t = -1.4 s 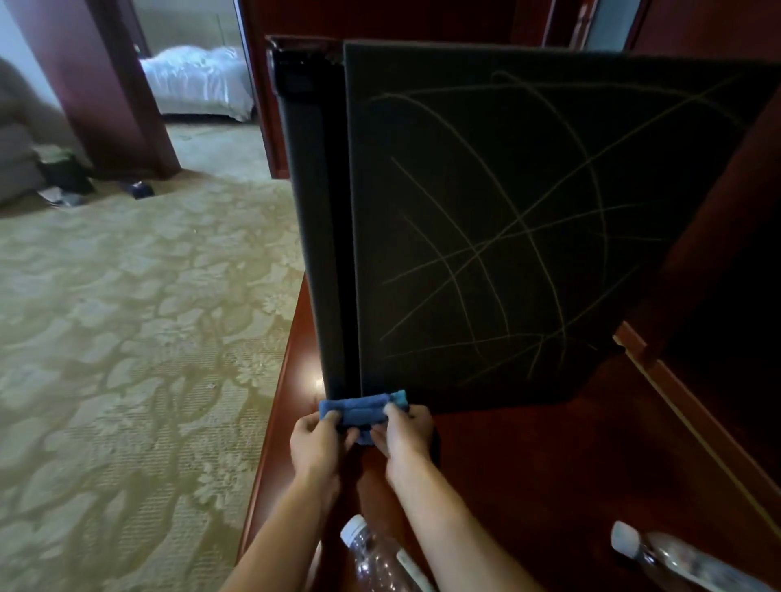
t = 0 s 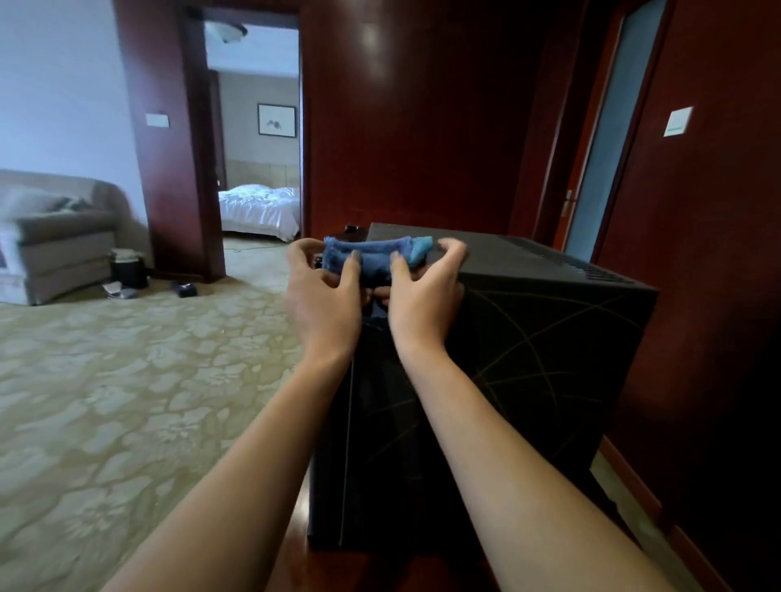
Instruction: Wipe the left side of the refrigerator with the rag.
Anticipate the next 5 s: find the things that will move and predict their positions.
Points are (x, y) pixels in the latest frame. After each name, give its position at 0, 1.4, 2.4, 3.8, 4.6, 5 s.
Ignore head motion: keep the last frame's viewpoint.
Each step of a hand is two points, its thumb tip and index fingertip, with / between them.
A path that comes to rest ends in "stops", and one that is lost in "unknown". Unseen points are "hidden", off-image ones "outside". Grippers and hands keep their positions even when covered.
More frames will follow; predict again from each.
blue rag: (376, 261) (449, 255) (381, 263) (488, 286) (632, 293) (631, 303)
left hand: (353, 254)/(326, 246) (434, 243)/(424, 255) (360, 278)/(368, 263) (467, 302)/(468, 299) (601, 311)/(598, 303) (602, 321)/(600, 314)
right hand: (400, 249)/(429, 239) (461, 245)/(455, 264) (402, 278)/(397, 272) (499, 307)/(502, 293) (622, 313)/(631, 299) (619, 319)/(632, 306)

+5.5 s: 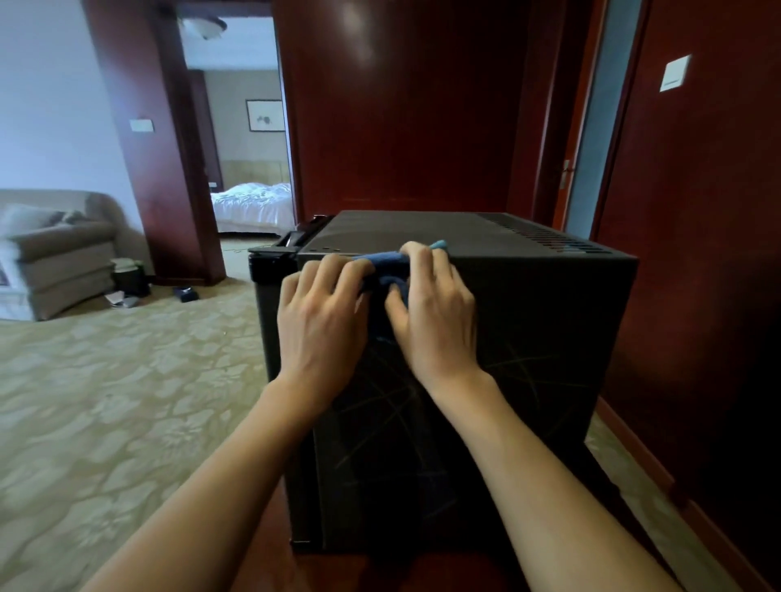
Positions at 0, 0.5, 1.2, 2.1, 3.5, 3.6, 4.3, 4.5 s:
blue rag: (386, 269) (340, 279) (332, 305) (315, 311) (278, 304) (283, 328) (303, 423) (330, 327)
left hand: (370, 281)/(367, 270) (317, 295)/(309, 269) (310, 324)/(309, 302) (299, 338)/(299, 315) (251, 330)/(259, 310) (257, 352)/(264, 335) (289, 456)/(293, 435) (310, 365)/(313, 343)
right hand: (402, 287)/(410, 249) (350, 291)/(362, 260) (345, 318)/(350, 286) (331, 323)/(331, 303) (289, 326)/(293, 304) (293, 347)/(296, 327) (313, 451)/(315, 435) (342, 353)/(344, 335)

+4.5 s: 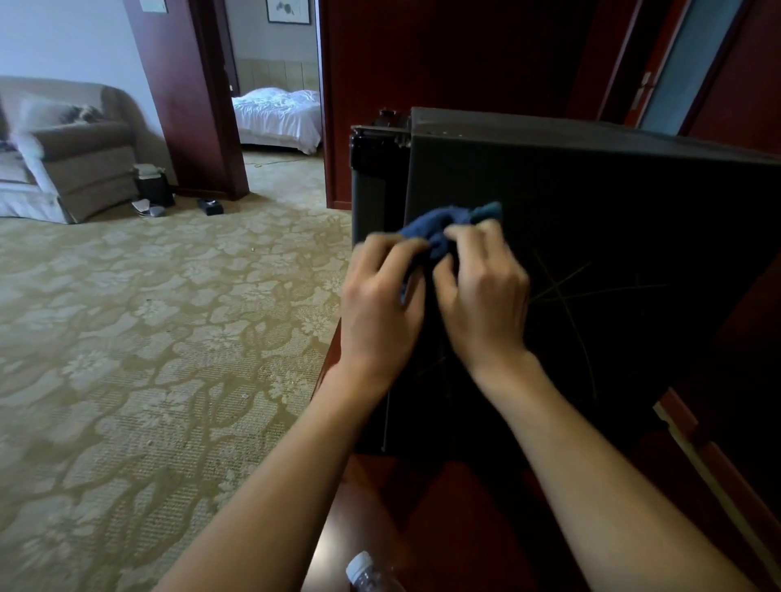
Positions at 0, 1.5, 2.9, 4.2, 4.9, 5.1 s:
blue rag: (437, 231) (396, 471) (457, 465) (423, 441) (527, 456) (566, 456)
left hand: (412, 272)/(416, 248) (382, 464)/(391, 456) (444, 451)/(437, 437) (418, 446)/(410, 441) (518, 459)/(515, 453) (548, 462)/(543, 453)
right hand: (447, 262)/(451, 242) (406, 463)/(410, 456) (471, 435)/(473, 430) (433, 443)/(451, 441) (543, 459)/(553, 462) (581, 463)/(582, 457)

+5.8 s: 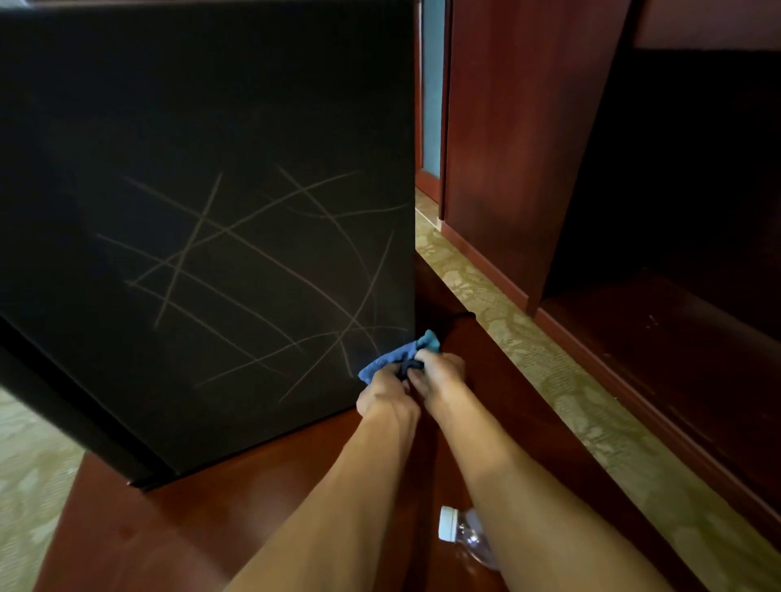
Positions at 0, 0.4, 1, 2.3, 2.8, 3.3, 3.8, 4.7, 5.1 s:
blue rag: (400, 359) (401, 295) (395, 210) (382, 127) (230, 27) outside (23, 116) (14, 183) outside
left hand: (402, 366)/(402, 363) (400, 303)/(398, 307) (397, 223)/(392, 227) (354, 132)/(346, 144) (176, 14)/(172, 57) outside outside outside outside
right hand: (411, 360)/(413, 352) (416, 296)/(422, 287) (414, 206)/(422, 202) (410, 143)/(424, 134) (284, 44)/(296, 39) (62, 96)/(68, 81) (96, 116)/(109, 105) (76, 177)/(84, 165) (55, 144)/(81, 142)

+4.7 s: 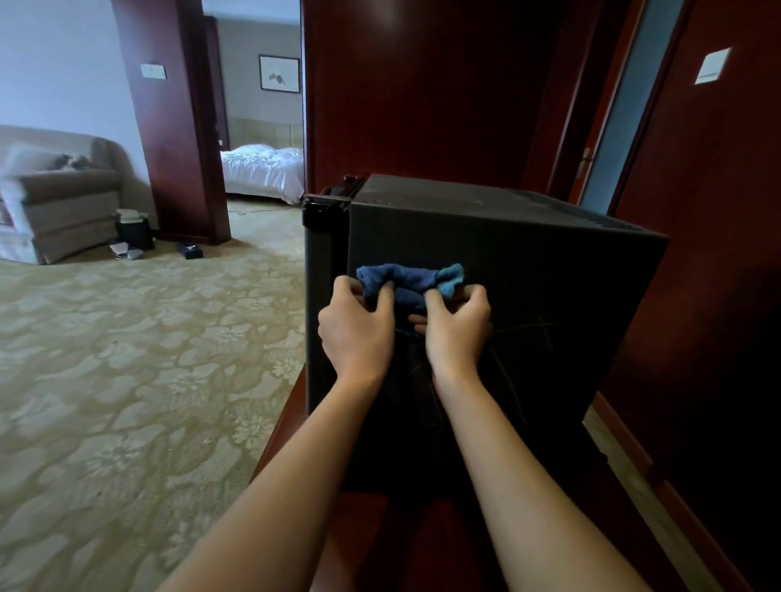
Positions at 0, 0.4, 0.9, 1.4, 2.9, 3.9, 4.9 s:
blue rag: (409, 284) (411, 265) (402, 299) (407, 309) (384, 457) (451, 470) (433, 467)
left hand: (386, 279)/(368, 293) (387, 265)/(374, 280) (378, 294)/(362, 305) (387, 303)/(369, 317) (363, 459)/(355, 467) (434, 475)/(427, 475) (421, 464)/(417, 470)
right hand: (432, 286)/(446, 285) (434, 270)/(448, 273) (426, 301)/(438, 303) (432, 310)/(447, 310) (395, 458)/(406, 458) (466, 474)/(467, 468) (448, 477)/(451, 477)

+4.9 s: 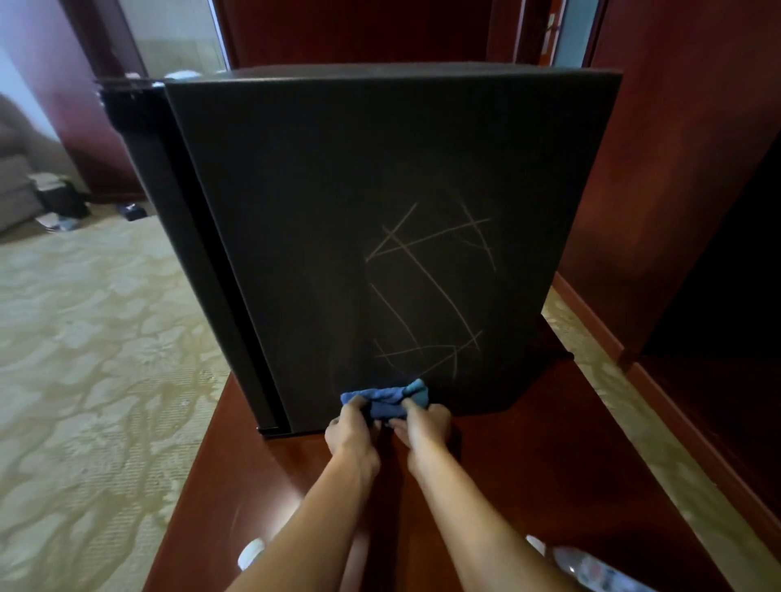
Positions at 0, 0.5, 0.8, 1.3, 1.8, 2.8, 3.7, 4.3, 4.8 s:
blue rag: (386, 399) (373, 374) (369, 311) (360, 292) (361, 324) (368, 90) (373, 149) (500, 168) (373, 225)
left hand: (370, 398)/(370, 405) (355, 377)/(351, 377) (343, 322)/(339, 323) (332, 297)/(324, 302) (335, 329)/(327, 336) (336, 113)/(322, 130) (344, 164)/(329, 183) (470, 170)/(447, 184) (344, 231)/(330, 246)
right hand: (402, 406)/(405, 406) (394, 378)/(395, 376) (395, 317)/(402, 317) (391, 299)/(389, 304) (388, 321)/(395, 321) (392, 102)/(424, 104) (409, 147)/(428, 137) (525, 176)/(550, 171) (405, 227)/(423, 221)

